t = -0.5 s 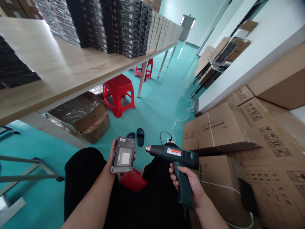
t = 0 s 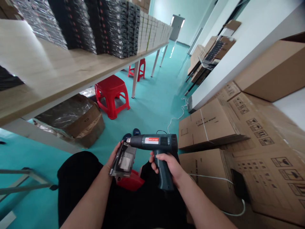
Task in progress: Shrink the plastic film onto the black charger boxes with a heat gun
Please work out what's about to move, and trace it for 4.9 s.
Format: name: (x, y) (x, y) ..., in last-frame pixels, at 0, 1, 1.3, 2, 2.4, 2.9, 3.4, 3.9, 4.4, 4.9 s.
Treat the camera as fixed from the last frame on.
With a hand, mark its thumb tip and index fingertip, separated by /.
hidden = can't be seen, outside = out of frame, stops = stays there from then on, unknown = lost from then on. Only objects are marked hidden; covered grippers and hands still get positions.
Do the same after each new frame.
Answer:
dark teal heat gun: (158, 145) (165, 155) (159, 154) (153, 153) (161, 150) (166, 153) (164, 162) (161, 148) (163, 164) (167, 149)
black charger box in film: (123, 160) (121, 151) (120, 150) (119, 148) (119, 147) (121, 147) (121, 151) (125, 157) (119, 155) (125, 158)
left hand: (122, 144)/(132, 148) (111, 141)/(119, 142) (108, 144)/(116, 145) (110, 145)/(117, 146) (107, 145)/(116, 144) (113, 147)/(115, 142) (114, 149)/(116, 144) (121, 149)/(123, 148) (118, 144)/(128, 146) (122, 144)/(132, 146)
right hand: (159, 156)/(153, 155) (164, 168)/(159, 167) (155, 167)/(151, 164) (150, 167)/(146, 164) (157, 161)/(153, 158) (166, 165)/(160, 162) (164, 177)/(158, 173) (160, 159)/(155, 157) (168, 180)/(160, 177) (167, 155)/(162, 155)

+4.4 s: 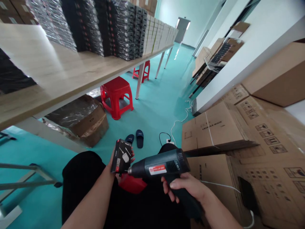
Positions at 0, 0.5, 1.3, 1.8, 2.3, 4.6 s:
dark teal heat gun: (167, 169) (172, 153) (155, 156) (158, 144) (154, 162) (159, 154)
black charger box in film: (122, 156) (128, 160) (127, 160) (128, 158) (127, 156) (125, 159)
left hand: (121, 145)/(131, 147) (125, 145)/(135, 148) (126, 145)/(133, 148) (125, 147)/(129, 148) (125, 148)/(129, 147) (119, 153)/(121, 150)
right hand: (172, 186)/(163, 182) (171, 159)/(165, 159) (156, 171)/(151, 168) (156, 156)/(153, 154) (158, 181)/(154, 179) (162, 170)/(157, 167)

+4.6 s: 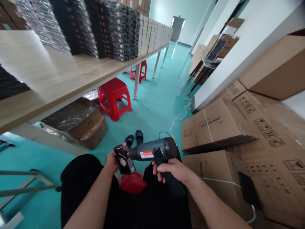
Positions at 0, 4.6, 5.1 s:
dark teal heat gun: (156, 153) hidden (171, 135)
black charger box in film: (124, 160) (58, 78) (58, 78)

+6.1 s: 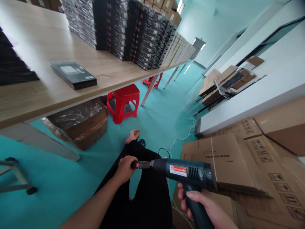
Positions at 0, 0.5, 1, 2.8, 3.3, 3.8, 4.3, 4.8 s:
dark teal heat gun: (187, 174) (174, 174) (184, 171) hidden (174, 180) (169, 178) (162, 165) (166, 168)
black charger box in film: (141, 165) (136, 165) (138, 163) (136, 161) (136, 164) (133, 163) (129, 162) (127, 157)
left hand: (135, 166)/(138, 163) (133, 167)/(137, 164) (133, 165)/(136, 161) (136, 153)/(132, 149) (136, 153)/(132, 149) unknown
right hand: (186, 192)/(179, 188) (173, 191)/(166, 186) (183, 185)/(176, 182) unknown

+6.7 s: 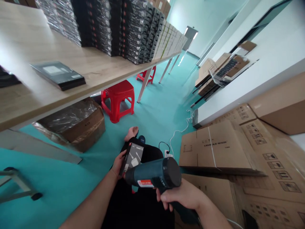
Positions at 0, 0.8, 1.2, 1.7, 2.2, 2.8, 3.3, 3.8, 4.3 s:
dark teal heat gun: (158, 176) (166, 169) (164, 170) (168, 164) (163, 170) (161, 166) (168, 165) (165, 167) (171, 167)
black charger box in film: (132, 158) (131, 159) (130, 159) (127, 155) (125, 157) (124, 157) (126, 153) (127, 155) (126, 152)
left hand: (129, 152)/(135, 153) (128, 151)/(134, 153) (127, 151)/(133, 152) (121, 148)/(127, 149) (120, 149)/(127, 150) (121, 150)/(127, 151) (118, 149)/(127, 149) (119, 150)/(126, 150) (122, 153)/(125, 148)
right hand: (162, 194)/(156, 191) (169, 182)/(163, 179) (167, 184)/(161, 181) (166, 182)/(160, 177) (160, 185)/(155, 180) (155, 185)/(150, 179) (167, 177)/(162, 173) (162, 181)/(157, 176) (169, 180)/(163, 176)

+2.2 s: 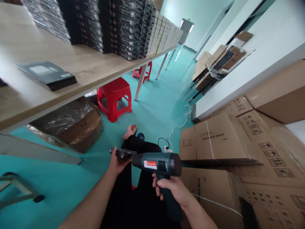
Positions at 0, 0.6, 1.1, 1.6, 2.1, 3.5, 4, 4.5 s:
dark teal heat gun: (160, 165) (158, 161) (166, 159) (162, 161) (168, 161) (169, 163) (170, 154) (167, 151)
black charger box in film: (123, 154) (122, 154) (124, 151) (125, 152) (124, 149) (129, 157) (132, 160) (132, 160)
left hand: (118, 147)/(125, 148) (119, 147)/(125, 148) (115, 147)/(125, 146) (117, 148)/(124, 148) (120, 151)/(123, 146) (125, 155)/(127, 152) (128, 155)/(128, 154) (128, 155)/(129, 155)
right hand: (158, 179)/(153, 174) (152, 179)/(148, 173) (165, 171)/(159, 167) (159, 175)/(154, 171) (167, 174)/(161, 170) (167, 178)/(160, 172) (169, 167)/(163, 164) (167, 163)/(162, 159)

